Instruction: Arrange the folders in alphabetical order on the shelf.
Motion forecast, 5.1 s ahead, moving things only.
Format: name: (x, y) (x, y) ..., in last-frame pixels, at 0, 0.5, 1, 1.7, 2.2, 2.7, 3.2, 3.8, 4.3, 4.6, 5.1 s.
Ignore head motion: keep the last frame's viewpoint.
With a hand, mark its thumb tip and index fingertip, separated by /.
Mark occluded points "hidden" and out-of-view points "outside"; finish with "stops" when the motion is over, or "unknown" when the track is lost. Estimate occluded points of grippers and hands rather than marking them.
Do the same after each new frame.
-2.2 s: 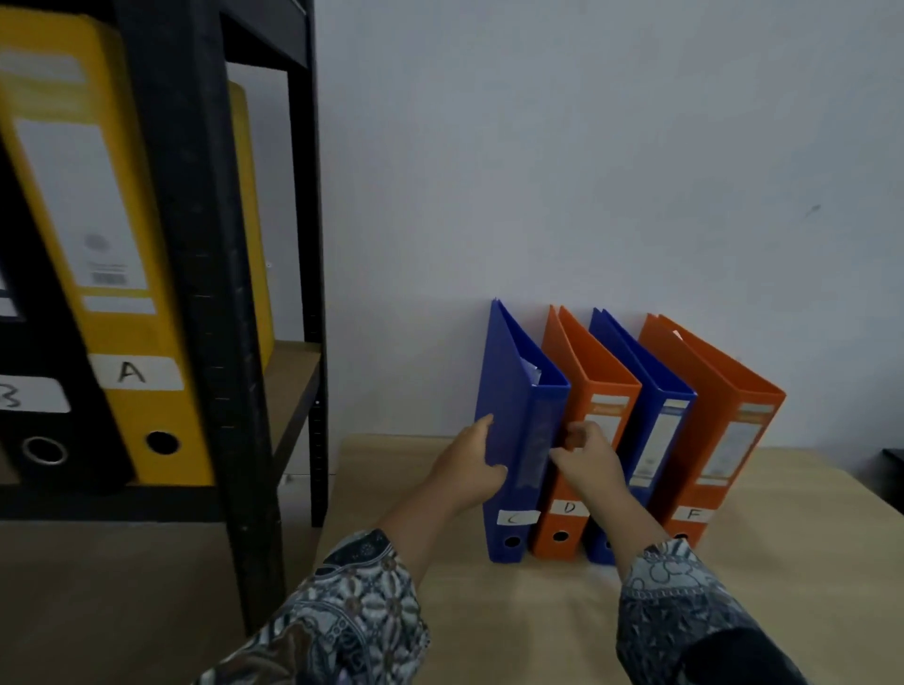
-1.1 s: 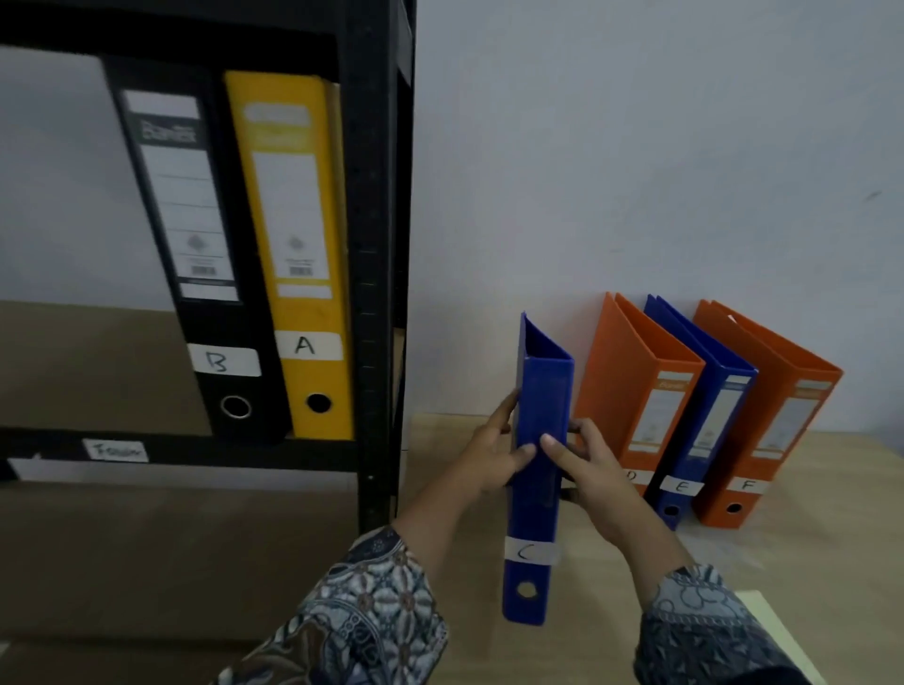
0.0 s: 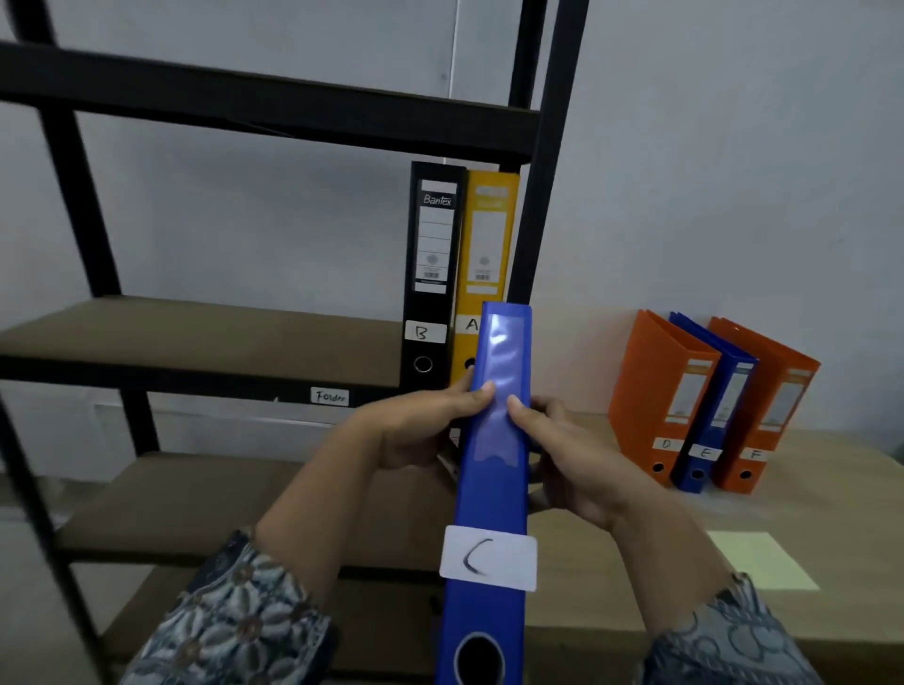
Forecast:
blue binder labeled C: (493, 480) (366, 475) (276, 363) (304, 299) (322, 290) (364, 283) (376, 273) stops
left hand: (497, 386)/(502, 380) (372, 368)/(389, 328) (274, 312)/(275, 193) (290, 253)/(286, 164) (316, 258)/(304, 175) (365, 261)/(347, 197) (375, 256)/(357, 205) (378, 258)/(354, 209) (375, 282)/(340, 234) (364, 357)/(349, 321) (447, 453)/(460, 433)
right hand: (502, 401)/(503, 402) (372, 349)/(382, 336) (274, 294)/(299, 235) (290, 243)/(321, 202) (308, 250)/(338, 211) (366, 251)/(386, 229) (377, 254)/(400, 216) (371, 270)/(400, 219) (380, 304)/(402, 261) (398, 372)/(416, 343) (470, 455)/(486, 434)

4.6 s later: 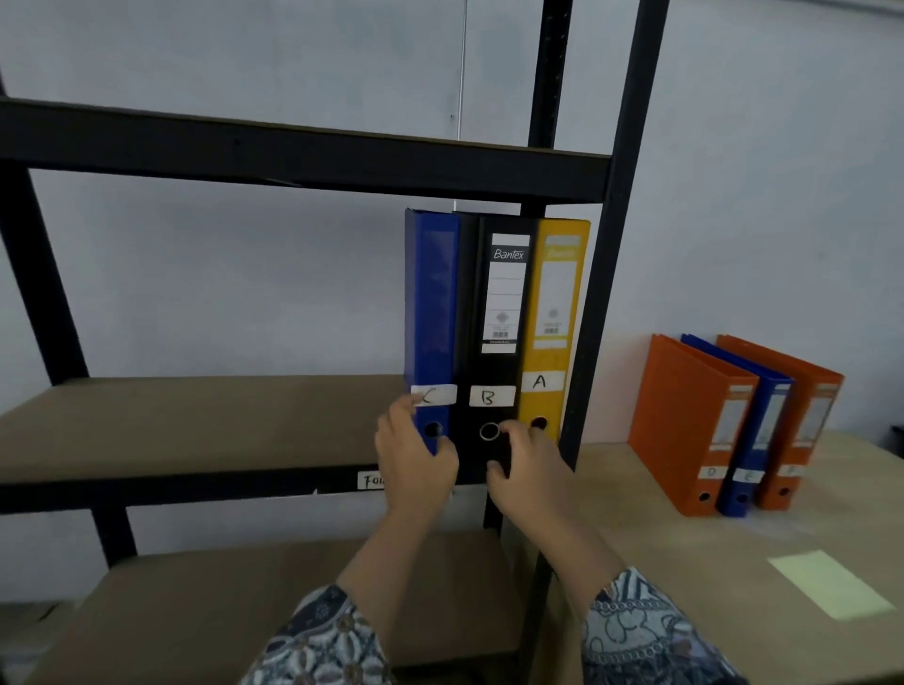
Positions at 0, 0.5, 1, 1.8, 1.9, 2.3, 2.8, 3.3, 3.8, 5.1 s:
orange binder labeled D: (698, 424) (698, 424) (698, 424) (698, 424) (698, 424) (700, 425) (678, 435) (668, 455) (705, 467) (564, 592)
left hand: (444, 439)/(420, 398) (560, 543)/(574, 518) (716, 519)/(701, 468) (725, 449)/(708, 424) (734, 447)/(709, 414) (741, 424)/(715, 400) (716, 419)/(700, 401) (713, 429)/(697, 400) (781, 423)/(738, 386) outside/(656, 388)
right hand: (488, 453)/(499, 415) (580, 539)/(586, 508) (749, 518)/(741, 488) (764, 451)/(764, 433) (763, 441)/(764, 422) (744, 422)/(742, 409) (742, 432)/(728, 407) (750, 456)/(735, 405) (796, 419)/(793, 381) (752, 476)/(756, 355)

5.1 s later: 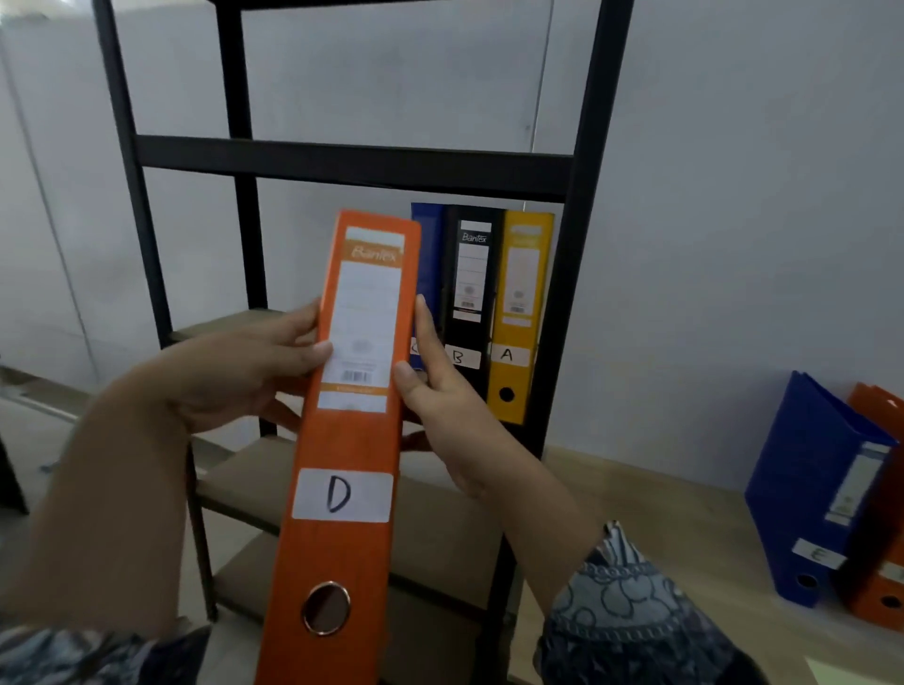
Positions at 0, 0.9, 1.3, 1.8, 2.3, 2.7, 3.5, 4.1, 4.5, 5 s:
orange binder labeled D: (350, 438) (289, 297) (305, 295) (354, 300) (375, 291) (379, 291) stops
left hand: (337, 362)/(365, 294) (268, 265)/(285, 211) (299, 269)/(309, 223) (348, 278)/(349, 236) (371, 272)/(373, 234) (377, 271)/(377, 239) (379, 313)/(362, 280) (510, 450)/(529, 432) (663, 550)/(678, 503) (754, 539)/(757, 499)
right hand: (393, 354)/(426, 283) (313, 282)/(325, 228) (322, 282)/(328, 230) (369, 288)/(378, 240) (389, 292)/(401, 242) (388, 294)/(402, 244) (405, 342)/(420, 309) (543, 448)/(542, 444) (700, 545)/(697, 535) (813, 552)/(820, 542)

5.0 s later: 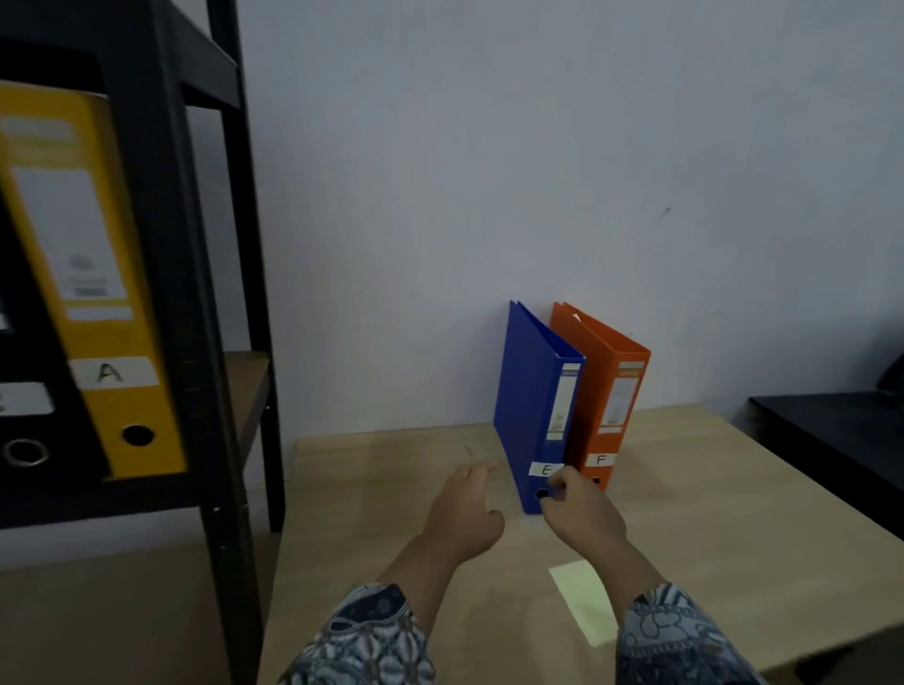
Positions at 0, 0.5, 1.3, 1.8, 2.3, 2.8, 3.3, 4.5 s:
blue binder labeled E: (541, 407) (542, 408) (528, 437) (504, 515) (387, 586) outside hidden outside
left hand: (493, 508)/(493, 457) (533, 426)/(520, 392) (540, 430)/(530, 381) (524, 453)/(487, 414) (364, 530)/(333, 465) outside unknown
right hand: (542, 496)/(546, 480) (557, 424)/(576, 403) (554, 415)/(546, 396) (549, 457)/(533, 422) (381, 537)/(394, 462) outside unknown

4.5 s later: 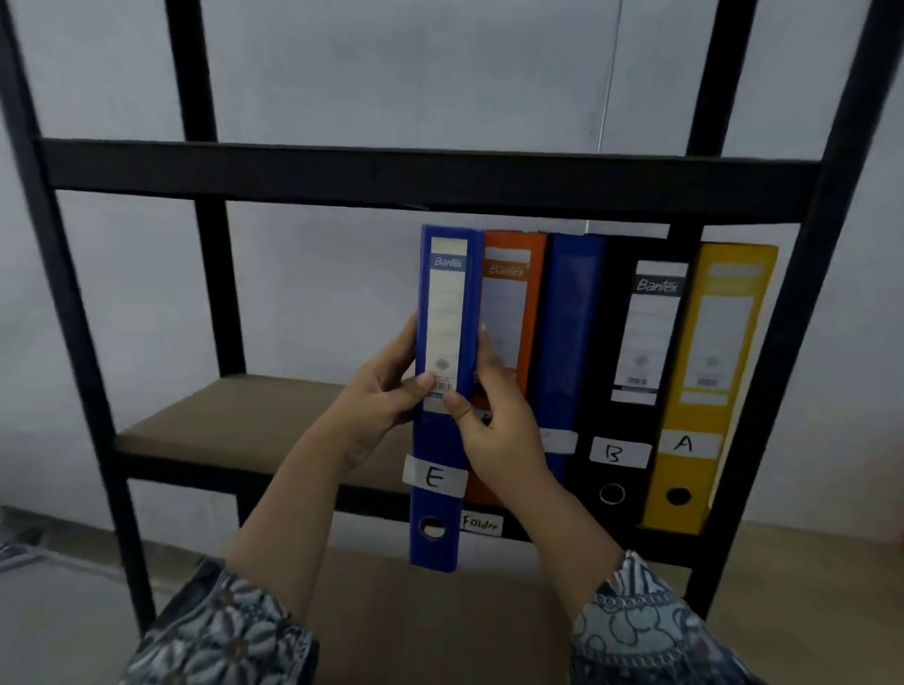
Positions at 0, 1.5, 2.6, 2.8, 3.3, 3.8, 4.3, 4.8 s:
orange binder labeled D: (506, 346) (506, 346) (515, 355) (513, 357) (513, 357) (509, 359) (504, 369) (504, 369)
blue binder labeled E: (444, 398) (447, 357) (454, 346) (452, 346) (450, 348) stops
left hand: (438, 380)/(425, 312) (460, 347)/(446, 300) (466, 336)/(443, 287) (466, 334)/(442, 287) (463, 336)/(438, 288) (457, 342)/(433, 303) (456, 364)/(422, 325) (469, 429)/(424, 383)
right hand: (441, 385)/(482, 317) (461, 358)/(484, 304) (468, 469)/(493, 451) (459, 465)/(486, 450) (463, 472)/(478, 457) (456, 480)/(489, 453) (472, 484)/(496, 467) (530, 509)/(543, 489)

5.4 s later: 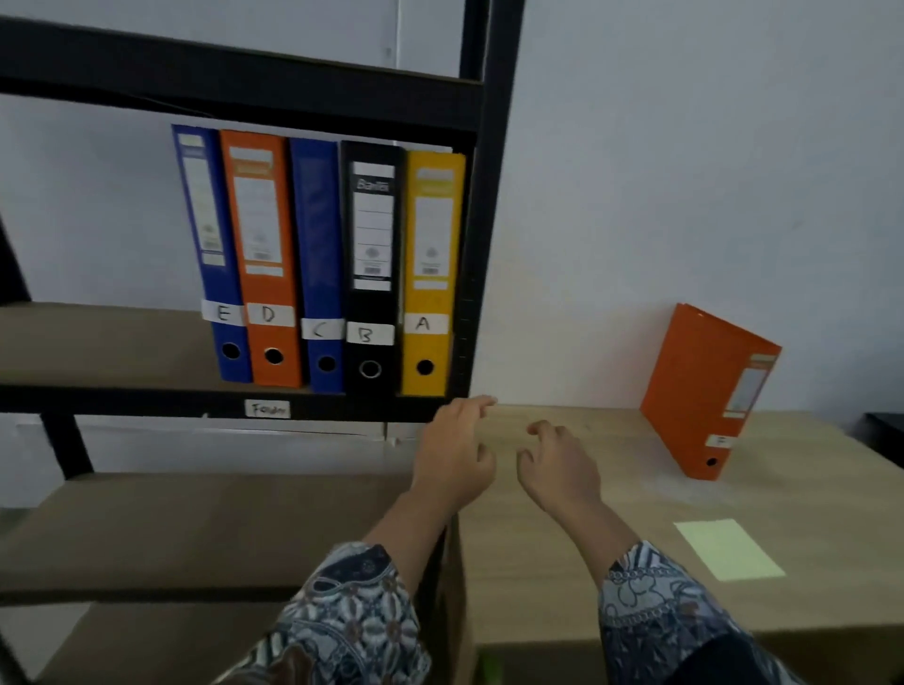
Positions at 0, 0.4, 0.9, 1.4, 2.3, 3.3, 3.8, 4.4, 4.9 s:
orange binder labeled F: (710, 390) (710, 390) (710, 390) (680, 411) (634, 416) (563, 392) (542, 435) (421, 464) (245, 447)
left hand: (483, 442)/(492, 395) (600, 439)/(596, 394) (682, 404)/(673, 371) (706, 393)/(694, 370) (702, 389)/(684, 353) (654, 348)/(632, 322) (663, 405)/(629, 376) (497, 443)/(474, 428) (123, 402)/(158, 395)
right hand: (522, 444)/(529, 422) (639, 436)/(648, 417) (736, 412)/(744, 400) (741, 406)/(763, 394) (707, 398)/(702, 377) (649, 372)/(648, 343) (676, 435)/(668, 392) (536, 490)/(523, 439) (141, 470)/(194, 433)

